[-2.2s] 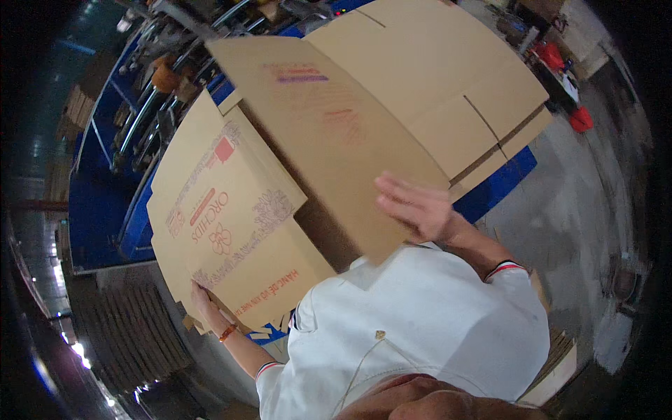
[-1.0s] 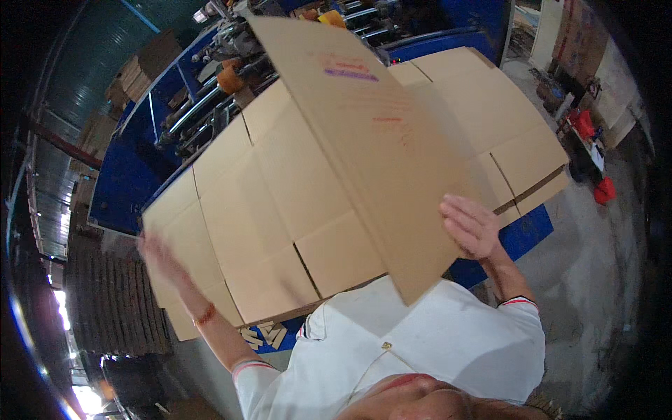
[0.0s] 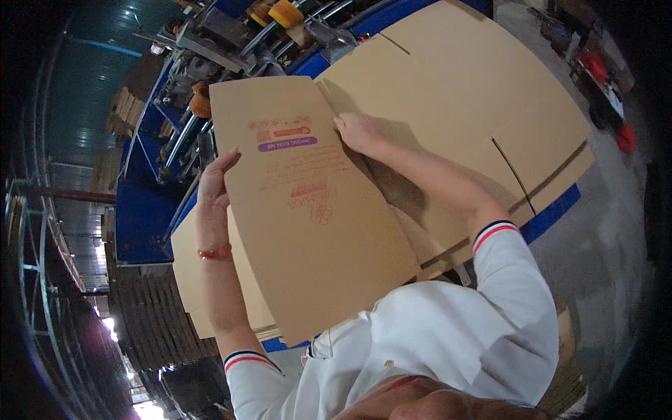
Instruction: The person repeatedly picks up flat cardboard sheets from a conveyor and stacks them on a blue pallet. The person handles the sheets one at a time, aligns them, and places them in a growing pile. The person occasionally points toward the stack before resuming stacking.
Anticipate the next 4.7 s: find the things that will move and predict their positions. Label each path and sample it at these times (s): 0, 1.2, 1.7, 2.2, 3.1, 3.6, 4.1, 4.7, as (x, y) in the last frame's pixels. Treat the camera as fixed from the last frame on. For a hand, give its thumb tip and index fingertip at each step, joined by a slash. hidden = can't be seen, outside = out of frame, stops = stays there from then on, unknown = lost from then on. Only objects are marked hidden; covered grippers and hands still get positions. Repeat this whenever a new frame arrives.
printed Orchids cardboard box blank: (299, 210) (311, 221) (304, 221) (302, 205) (322, 207) (266, 251) (263, 251) (258, 231)
left hand: (232, 147)/(245, 145) (241, 168)/(249, 170) (242, 200)/(259, 198) (260, 211)/(272, 209) (273, 148)/(282, 149) (227, 263)/(216, 268) (206, 334)/(208, 330) (232, 305)/(221, 300)
right hand: (334, 122)/(342, 129) (324, 132)/(347, 145) (344, 162)/(373, 176) (349, 159)/(373, 163) (347, 88)/(354, 86) (430, 273)/(420, 237) (462, 215)/(460, 197) (457, 178)/(451, 154)

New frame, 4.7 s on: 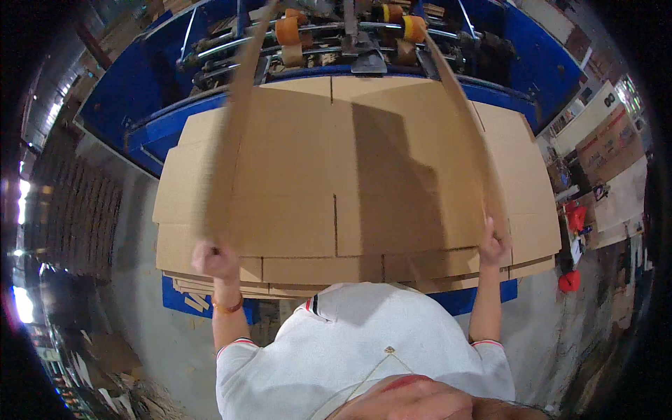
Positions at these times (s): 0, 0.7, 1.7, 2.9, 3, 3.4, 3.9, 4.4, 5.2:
printed Orchids cardboard box blank: (352, 168) (358, 154) (325, 54) (325, 54) (325, 54) hidden hidden hidden hidden
printed Orchids cardboard box blank: (362, 268) (362, 268) (312, 199) (331, 188) (331, 180) (356, 182) (363, 156) (349, 127) (312, 119)
left hand: (221, 234)/(212, 221) (309, 232)/(334, 214) (172, 198)/(155, 200) (161, 256)/(133, 239) (148, 235)/(131, 224) (182, 226)/(176, 222) (309, 238)/(330, 220) (303, 189)/(324, 171) (309, 142)/(318, 129)
right hand: (486, 226)/(495, 208) (444, 226)/(432, 202) (450, 170)/(448, 159) (536, 261)/(532, 263) (544, 267)/(538, 265) (524, 256)/(530, 250) (413, 240)/(407, 220) (397, 195)/(387, 172) (413, 134)/(404, 118)

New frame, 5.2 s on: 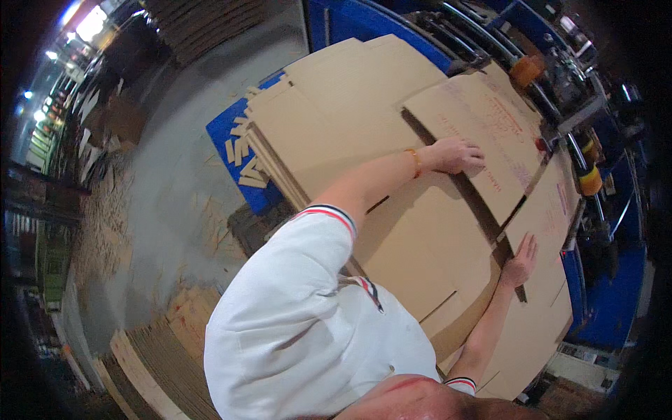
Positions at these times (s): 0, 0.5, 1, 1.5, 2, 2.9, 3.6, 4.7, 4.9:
printed Orchids cardboard box blank: (504, 163) (531, 124) (531, 124) (531, 124) hidden hidden hidden hidden hidden
printed Orchids cardboard box blank: (420, 226) (433, 197) (436, 177) (420, 181) (416, 201) (443, 198) (457, 215) (468, 216) (458, 205)
left hand: (468, 164)/(484, 165) (352, 69)/(342, 64) (346, 62)/(321, 59) (378, 6)/outside (299, 176)/(299, 149) (310, 78)/(310, 69) (313, 62)/(314, 54) (371, 208)/(409, 219) (368, 209)/(404, 220)
right hand: (524, 249)/(532, 233) (533, 233)/(551, 238) (533, 238)/(542, 239) (523, 234)/(536, 231) (469, 396)/(467, 400) (452, 416)/(450, 414) (449, 410)/(451, 410) (443, 306)/(458, 293) (438, 309)/(452, 295)

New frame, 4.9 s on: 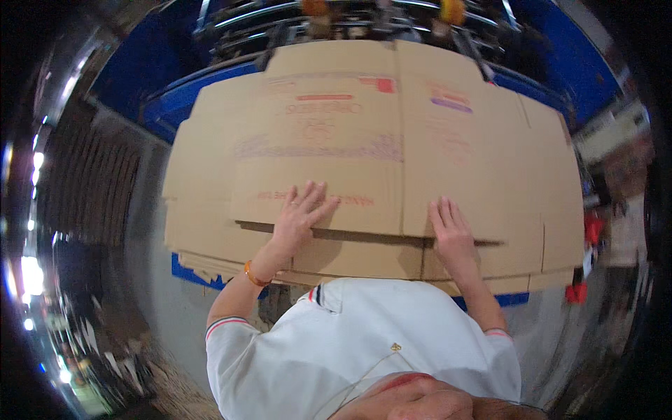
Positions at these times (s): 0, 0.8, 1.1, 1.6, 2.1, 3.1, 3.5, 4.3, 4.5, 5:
printed Orchids cardboard box blank: (368, 142) (371, 167) (367, 165) (359, 161) (337, 156) (353, 156) (378, 166) (384, 170) (383, 164) (376, 171)
left hand: (306, 219)/(335, 199) (372, 131)/(356, 118) (414, 92)/(408, 99) (405, 94)/(399, 104) (278, 47)/(262, 59) (409, 102)/(404, 107) (401, 131)/(405, 145) (415, 160)/(418, 170) (426, 129)/(425, 139) (425, 127)/(416, 131)
right hand: (437, 227)/(435, 205) (363, 282)/(361, 258) (469, 184)/(467, 174) (484, 143)/(477, 147) (478, 137)/(479, 142) (491, 125)/(479, 130) (490, 179)/(480, 199) (501, 186)/(491, 184) (500, 172)/(498, 176) (499, 132)/(491, 140)

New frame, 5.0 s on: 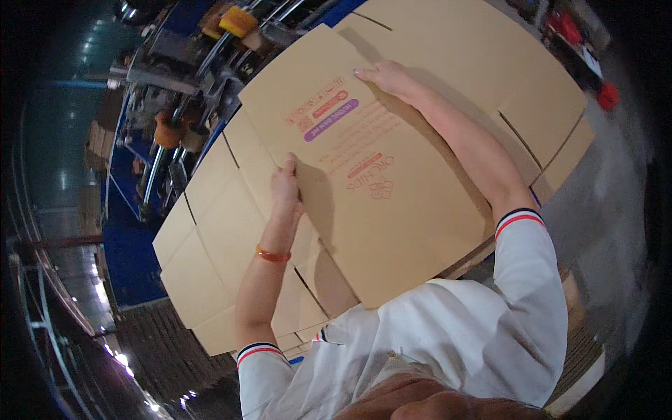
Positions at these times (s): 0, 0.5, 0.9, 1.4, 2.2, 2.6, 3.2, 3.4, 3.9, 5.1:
printed Orchids cardboard box blank: (320, 194) (296, 212) (293, 221) (283, 217) (280, 158) (242, 113) (216, 112) (216, 112) (216, 112) hidden
printed Orchids cardboard box blank: (488, 94) (488, 94) (488, 94) (488, 94) (488, 94) (488, 94) (290, 246) (278, 255) (241, 276) (312, 192)
left hand: (289, 154)/(294, 157) (215, 295)/(202, 305) (220, 349)/(220, 341) (225, 326)/(214, 321) (277, 255)/(272, 231) (245, 212)/(231, 194) (219, 312)/(220, 320) (212, 317)/(211, 327) (182, 377)/(185, 360) (209, 324)/(209, 321)
right hand: (353, 73)/(364, 80) (421, 201)/(412, 158) (447, 236)/(430, 220) (430, 222)/(405, 205) (376, 167)/(344, 156) (337, 85)/(326, 69) (372, 106)/(367, 98) (376, 99)/(370, 91) (420, 162)/(412, 140) (577, 220)/(579, 188)

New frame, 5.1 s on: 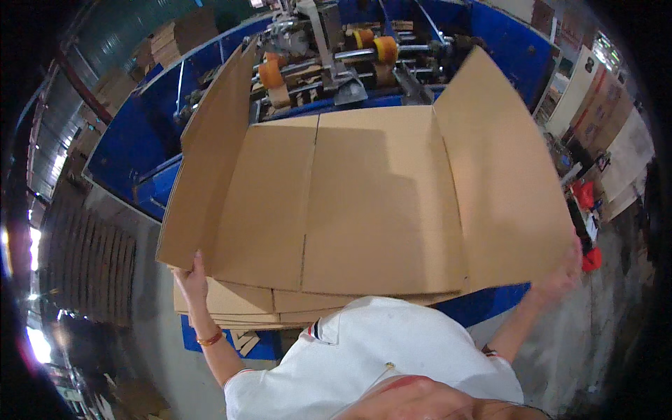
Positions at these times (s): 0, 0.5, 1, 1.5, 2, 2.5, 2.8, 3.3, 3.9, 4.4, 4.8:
printed Orchids cardboard box blank: (352, 205) (356, 191) (357, 189) (342, 189) (358, 191) (354, 191) (352, 188) (349, 183) (358, 152) (328, 97) (328, 97)
left hand: (199, 252)/(197, 250) (294, 273)/(310, 251) (294, 272)/(313, 249) (250, 196)/(239, 198) (229, 187)/(234, 203) (231, 189)/(230, 204) (236, 187)/(236, 200) (239, 181)/(234, 187) (315, 234)/(315, 203) (231, 206)/(216, 190) (176, 251)/(173, 261)
right hand: (563, 250)/(565, 238) (445, 232)/(440, 207) (422, 250)/(404, 230) (469, 173)/(461, 170) (457, 136)/(451, 149) (453, 139)/(455, 151) (449, 139)/(457, 152) (434, 154)/(440, 148) (416, 211)/(412, 188) (416, 158)/(420, 139) (427, 163)/(427, 155)

